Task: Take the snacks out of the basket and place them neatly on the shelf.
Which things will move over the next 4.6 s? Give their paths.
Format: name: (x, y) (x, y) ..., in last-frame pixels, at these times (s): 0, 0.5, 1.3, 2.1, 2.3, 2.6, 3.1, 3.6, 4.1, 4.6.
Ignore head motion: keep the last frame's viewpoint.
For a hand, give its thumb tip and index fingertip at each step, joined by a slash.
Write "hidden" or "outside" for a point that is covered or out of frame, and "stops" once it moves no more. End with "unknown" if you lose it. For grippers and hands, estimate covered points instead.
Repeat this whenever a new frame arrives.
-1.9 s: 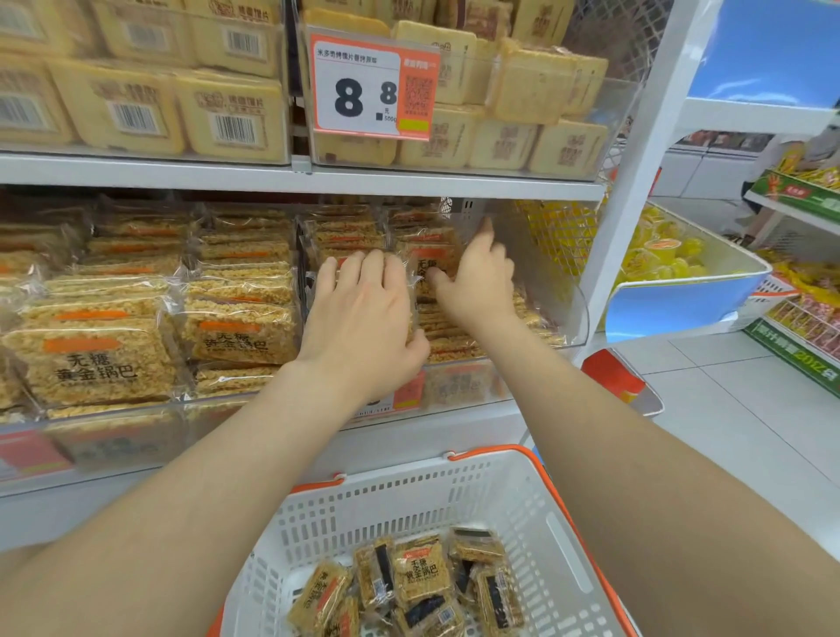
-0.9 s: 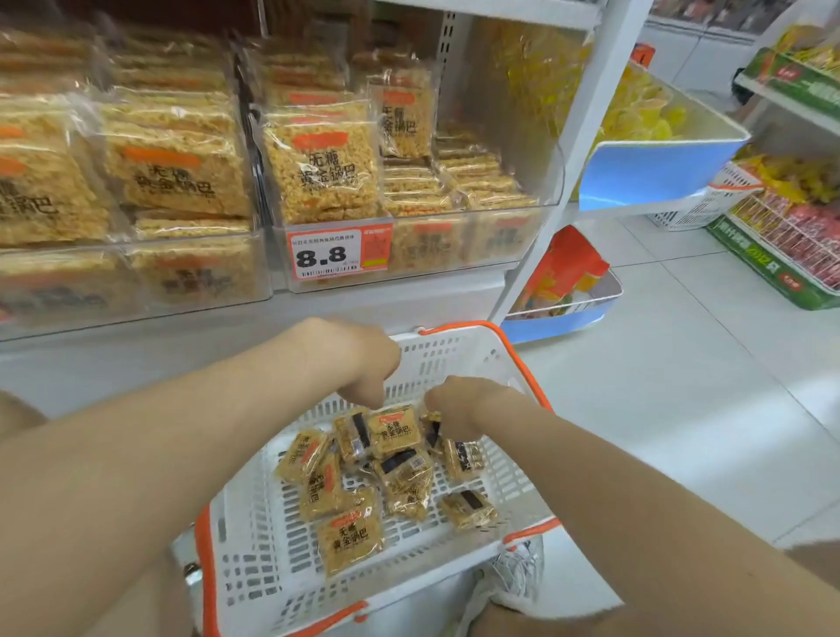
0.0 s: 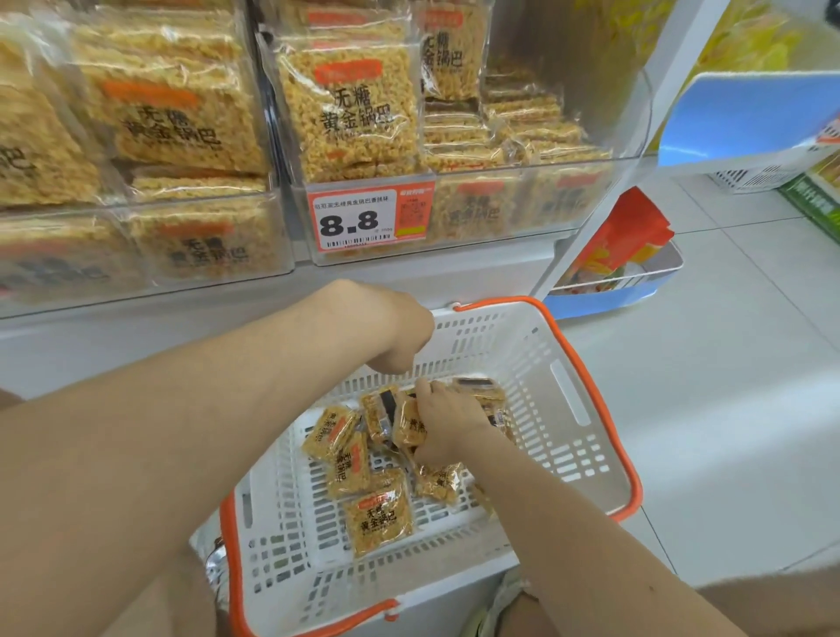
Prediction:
rice cracker packet with orange label: (413, 419) (402, 317) (485, 8) (462, 57) (449, 68) stops
rice cracker packet with orange label: (509, 505) (509, 505) (509, 505) (509, 505) (509, 505) (509, 505) (509, 505) (509, 505) (475, 471) (442, 437)
left hand: (393, 344)/(399, 346) (385, 298)/(384, 292) (378, 44)/outside (370, 102)/(359, 58) (371, 97)/(350, 42) (371, 100)/(366, 31) (431, 120)/(418, 109) (436, 414)/(418, 395) unknown
right hand: (415, 451)/(422, 397) (386, 344)/(411, 267) (499, 9)/outside (461, 51)/outside (438, 67)/(454, 23) (444, 57)/(499, 10) (482, 85)/(492, 85) (497, 394)/(499, 392) unknown

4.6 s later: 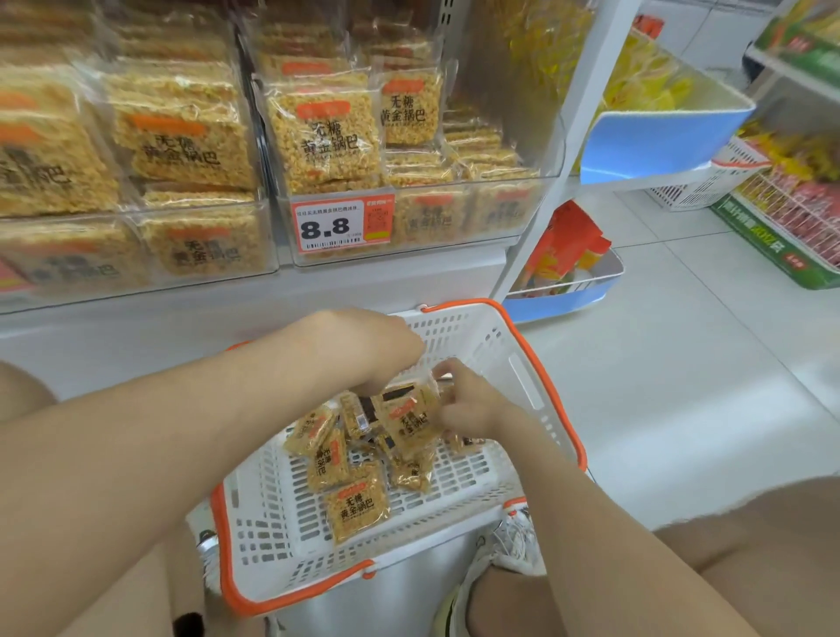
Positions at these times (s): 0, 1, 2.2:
rice cracker packet with orange label: (409, 414) (449, 98) (415, 101)
left hand: (360, 357)/(385, 363) (349, 111)/(358, 71) (336, 139)/(338, 86)
right hand: (438, 414)/(433, 381) (455, 117)/(494, 114) (419, 81)/(407, 66)

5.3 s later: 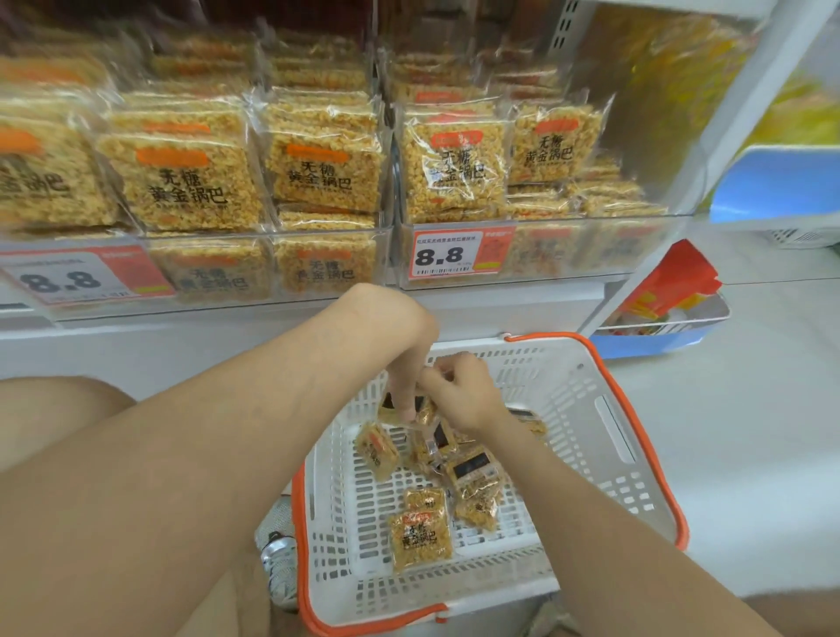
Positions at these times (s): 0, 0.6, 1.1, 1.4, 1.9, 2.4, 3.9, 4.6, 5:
rice cracker packet with orange label: (404, 405) (527, 285) (571, 153) (567, 138) (558, 148) (546, 154) stops
rice cracker packet with orange label: (420, 535) (420, 535) (420, 535) (420, 535) (420, 535) (420, 535) (420, 535) (425, 510) (481, 409)
left hand: (420, 410)/(402, 355) (506, 275)/(511, 279) (542, 151)/(546, 124) (492, 152)/(499, 86) (538, 160)/(508, 98) (525, 178)/(492, 93) (402, 420)/(395, 419) (399, 394)/(425, 393) (453, 354)/(461, 352)
right hand: (419, 377)/(452, 399) (567, 245)/(565, 280) (571, 143)/(554, 132) (598, 123)/(584, 106) (558, 135)/(615, 69) (584, 103)/(609, 80) (465, 507)/(436, 494) (430, 493)/(421, 485) (494, 377)/(471, 376)

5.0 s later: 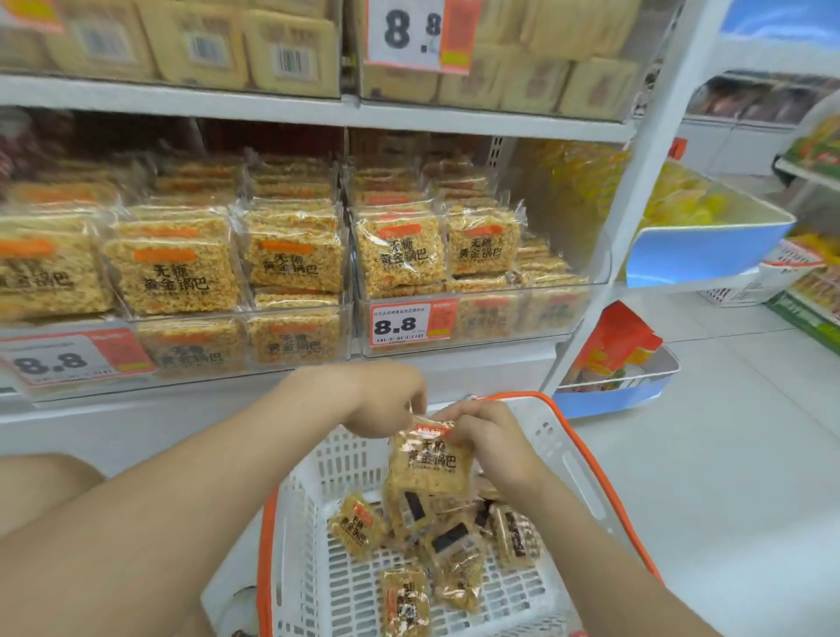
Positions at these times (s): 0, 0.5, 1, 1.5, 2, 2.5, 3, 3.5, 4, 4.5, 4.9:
rice cracker packet with orange label: (432, 458) (501, 298) (490, 239) (483, 246) (488, 247) (484, 259) (501, 249) stops
rice cracker packet with orange label: (497, 484) (497, 484) (497, 484) (497, 484) (497, 484) (497, 484) (497, 484) (497, 484) (497, 468) (500, 411) (558, 313)
left hand: (412, 413)/(421, 411) (478, 280)/(487, 266) (431, 273)/(433, 213) (478, 261)/(451, 190) (481, 218)/(460, 186) (485, 230)/(463, 194) (511, 263)/(510, 255) (473, 436)/(465, 433) (478, 421)/(478, 431) (453, 377)/(469, 380) (547, 282)/(538, 282)
right hand: (450, 432)/(430, 433) (506, 293)/(493, 281) (503, 232)/(489, 213) (487, 237)/(477, 192) (494, 207)/(522, 180) (507, 214)/(533, 192) (551, 271)/(540, 293) (529, 461)/(520, 458) (516, 495)/(491, 463) (511, 403)/(499, 388) (566, 292)/(558, 281)

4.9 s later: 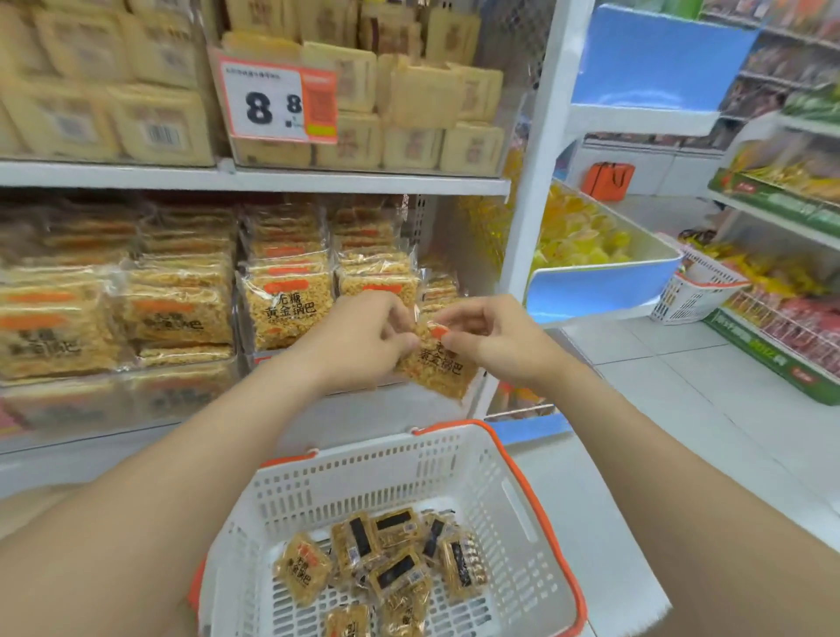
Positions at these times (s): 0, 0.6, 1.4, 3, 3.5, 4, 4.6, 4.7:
rice cracker packet with orange label: (441, 357) (426, 238) (408, 224) hidden (415, 223) stops
rice cracker packet with orange label: (398, 574) (398, 574) hidden hidden (430, 533) (450, 425) (464, 256) (456, 232)
left hand: (420, 332)/(412, 331) (432, 309)/(397, 255) (418, 309)/(381, 253) unknown
right hand: (443, 339)/(431, 330) (456, 247)/(445, 222) (439, 252)/(407, 229) unknown

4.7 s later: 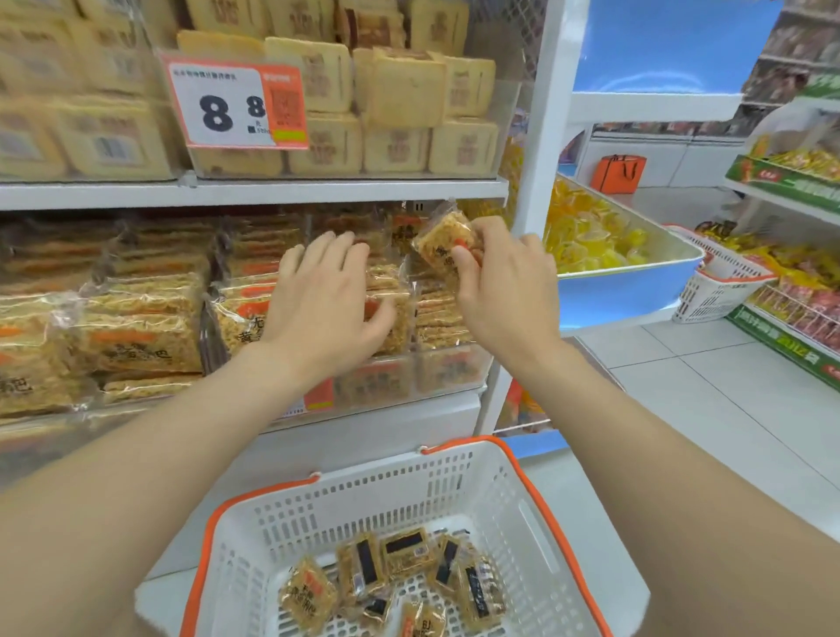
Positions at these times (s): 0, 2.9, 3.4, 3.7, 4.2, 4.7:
rice cracker packet with orange label: (446, 243) hidden (412, 237) stops
rice cracker packet with orange label: outside outside outside outside (417, 605) (408, 465)

